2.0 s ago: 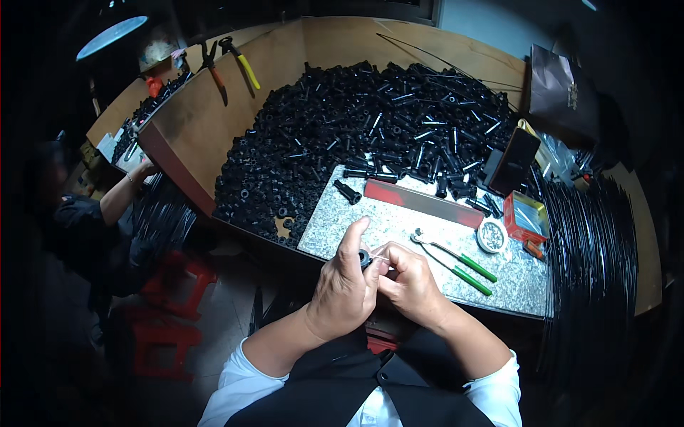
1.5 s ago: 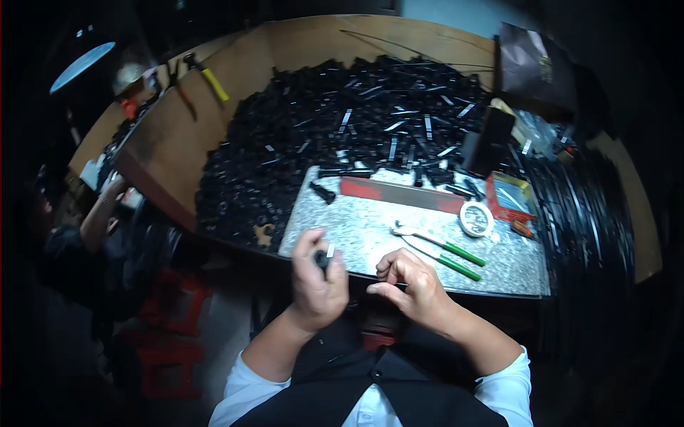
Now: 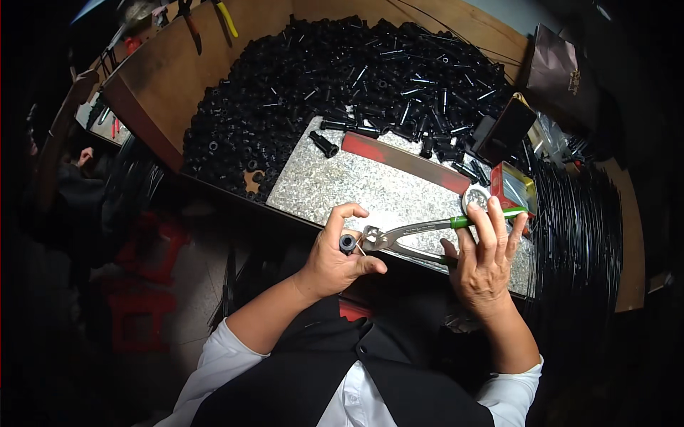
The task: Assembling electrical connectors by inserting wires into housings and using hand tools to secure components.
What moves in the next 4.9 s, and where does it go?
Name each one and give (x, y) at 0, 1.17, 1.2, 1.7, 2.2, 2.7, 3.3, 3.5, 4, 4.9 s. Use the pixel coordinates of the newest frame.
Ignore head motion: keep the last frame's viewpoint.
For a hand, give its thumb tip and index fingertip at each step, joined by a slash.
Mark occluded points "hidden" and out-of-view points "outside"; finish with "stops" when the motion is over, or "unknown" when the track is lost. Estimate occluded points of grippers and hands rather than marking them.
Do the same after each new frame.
green-handled end-cutting pliers: (430, 239) (398, 299) (402, 296) (401, 292) (396, 288) (414, 274) (459, 191) (455, 189) (455, 232) (419, 277)
black rib assembly with round plastic hub: (347, 244) (346, 263) (345, 260) (350, 265) (349, 262) (352, 261) (350, 268) (349, 267) (360, 267) (359, 268)
left hand: (388, 270)/(362, 210) (374, 309)/(368, 270) (376, 305)/(367, 266) (375, 314)/(373, 271) (375, 311)/(375, 254) (383, 303)/(377, 240) (388, 310)/(373, 239) (387, 307)/(372, 238) (397, 305)/(380, 235) (395, 303)/(378, 233)
right hand: (451, 238)/(462, 225) (415, 332)/(419, 301) (417, 320)/(425, 287) (426, 319)/(418, 278) (421, 314)/(407, 286) (429, 284)/(438, 273) (481, 207)/(485, 206) (477, 205)/(482, 201) (410, 253)/(406, 254) (377, 272)/(373, 268)

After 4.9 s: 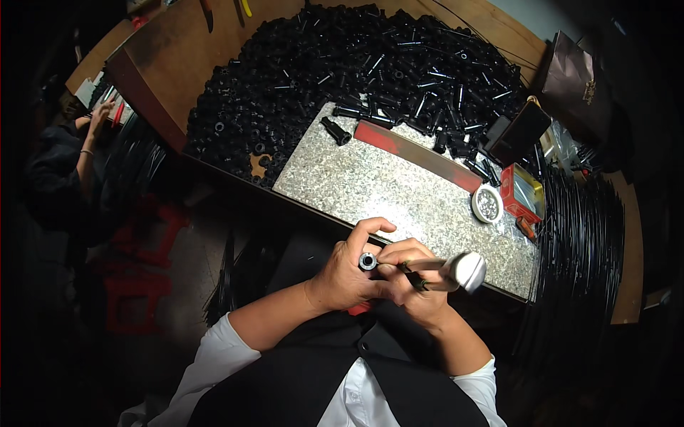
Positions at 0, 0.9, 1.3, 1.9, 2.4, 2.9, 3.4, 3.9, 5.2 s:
green-handled end-cutting pliers: (430, 274) (454, 238) (429, 265) (430, 266) (430, 272) (400, 238) (391, 277) (402, 272) (397, 285)
black rib assembly with round plastic hub: (368, 262) (359, 277) (359, 268) (354, 265) (355, 266) (327, 247) (334, 245) (342, 250) (334, 251)
left hand: (403, 300)/(388, 226) (393, 320)/(394, 231) (390, 313)/(379, 218) (387, 309)/(375, 217) (390, 311)/(374, 217) (363, 297)/(356, 203) (372, 296)/(364, 211) (384, 298)/(373, 216) (373, 282)/(367, 223)
right hand: (386, 267)/(383, 263) (397, 249)/(400, 243) (376, 272)/(376, 266) (371, 271)/(372, 267) (368, 272)/(371, 268) (382, 288)/(388, 258) (420, 292)/(408, 254) (433, 280)/(422, 249) (433, 305)/(414, 265)

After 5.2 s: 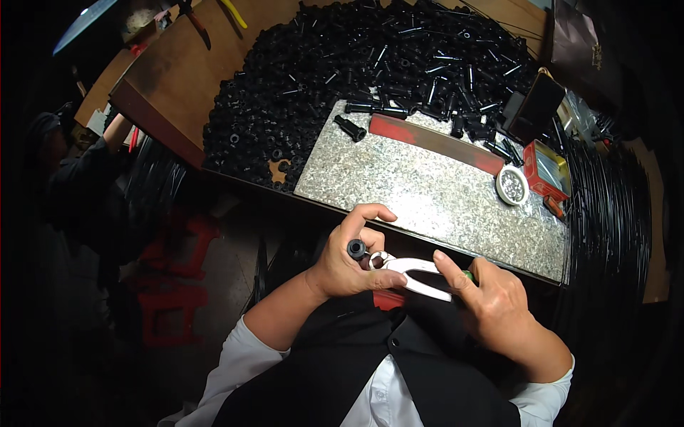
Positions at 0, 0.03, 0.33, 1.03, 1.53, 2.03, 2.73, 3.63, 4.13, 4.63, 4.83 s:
green-handled end-cutting pliers: (423, 278) (423, 278) (422, 281) (410, 285) (415, 280) (445, 236) (432, 188) (429, 188) stops
black rib assembly with round plastic hub: (357, 249) (356, 249) (360, 255) (346, 256) (354, 252) (199, 185) (223, 266) (249, 271) (235, 270) hidden hidden
left hand: (398, 276)/(388, 217) (398, 279)/(388, 218) (399, 278)/(388, 226) (387, 279)/(375, 225) (395, 275)/(378, 230) (166, 206)/(209, 162) (220, 201)/(230, 211) (239, 264)/(238, 264) (229, 265)/(228, 261) (274, 241)/(266, 235) (269, 237)/(254, 224)
right hand: (462, 295)/(439, 256) (463, 294)/(440, 255) (463, 295)/(439, 259) (449, 298)/(427, 261) (454, 293)/(430, 256) (467, 276)/(455, 226) (456, 219)/(450, 181) (458, 234)/(437, 197) (455, 231)/(438, 194) (458, 235)/(445, 197) (460, 239)/(449, 200)

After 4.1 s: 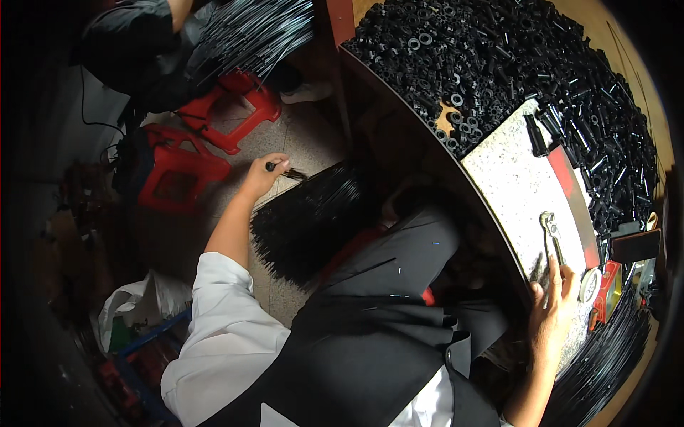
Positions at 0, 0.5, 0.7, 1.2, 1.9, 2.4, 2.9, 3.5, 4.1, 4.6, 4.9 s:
green-handled end-cutting pliers: (553, 248) (549, 248) (550, 249) (554, 264) (557, 264) (557, 264) (557, 264) (560, 300) (560, 308) stops
left hand: (288, 165)/(288, 160) (354, 168)/(345, 155) (348, 160)/(338, 136) (401, 128)/(401, 141) (480, 251)/(478, 255) (495, 267)/(501, 268) (539, 258)/(557, 250) (541, 296)/(559, 288) (541, 296)/(558, 287) (542, 303)/(558, 297) (542, 304)/(559, 295)
right hand: (540, 291)/(555, 256) (540, 297)/(558, 263) (538, 300)/(558, 268) (528, 313)/(553, 290) (560, 380)/(568, 386) (570, 386)/(577, 393) (571, 381)/(572, 386) (582, 382)/(580, 387) (562, 391)/(567, 396) (577, 392)/(577, 396) (586, 387)/(587, 390)

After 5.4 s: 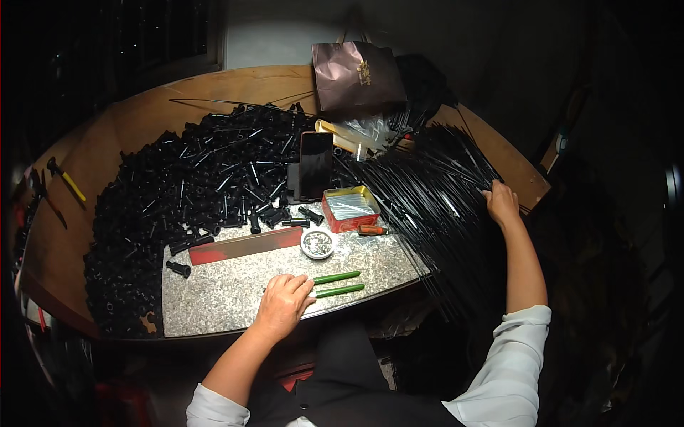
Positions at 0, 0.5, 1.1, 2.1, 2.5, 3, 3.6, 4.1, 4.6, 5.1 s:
bunch of long thin black ribs: (486, 179) (467, 130) (278, 171) (212, 230) (190, 239) (178, 248) (191, 257) (185, 264) (195, 277) (226, 276)
left hand: (313, 299)/(311, 282) (315, 299)/(312, 281) (250, 234)/(172, 191) (242, 245)/(178, 202) (195, 225)/(182, 205) (172, 216)/(173, 211) (207, 233)/(207, 228) (197, 246)/(196, 239) (212, 257)/(212, 254) (249, 264)/(249, 250)
right hand: (484, 195)/(492, 193) (467, 142)/(478, 154) (320, 176)/(322, 200) (221, 227)/(239, 255) (225, 286)/(226, 254) (231, 287)/(225, 258) (286, 343)/(280, 336) (375, 259)/(377, 256) (451, 235)/(456, 234) (429, 173)/(435, 166)

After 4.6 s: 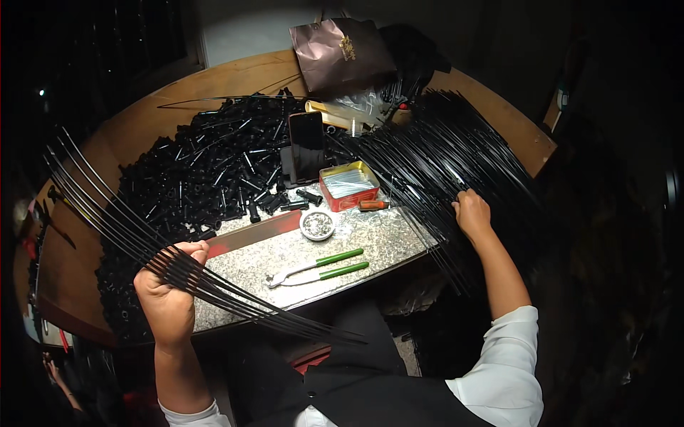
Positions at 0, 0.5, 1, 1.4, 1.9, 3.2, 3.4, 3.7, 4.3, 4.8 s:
green-handled end-cutting pliers: (317, 269) (317, 269) (317, 269) (317, 269) (317, 269) (333, 263) (319, 261) hidden hidden hidden
bunch of long thin black ribs: (187, 274) (215, 269) (222, 287) (197, 214) (248, 303) (269, 302) (266, 300) (266, 294) (273, 294) (266, 295)
left hand: (201, 252)/(200, 249) (236, 255)/(234, 240) (251, 277)/(247, 256) (212, 204)/(214, 186) (255, 325)/(263, 292) (275, 314)/(272, 285) (280, 315)/(273, 284) (280, 312)/(275, 282) (276, 309)/(276, 279) (288, 315)/(264, 275)
right hand: (456, 202)/(461, 201) (418, 138)/(424, 129) (269, 286)/(260, 258) (274, 292)/(278, 302) (288, 336)/(289, 335) (348, 268)/(344, 256) (314, 262)/(321, 256) (246, 254)/(261, 255) (257, 250)/(265, 251) (252, 234)/(255, 213)

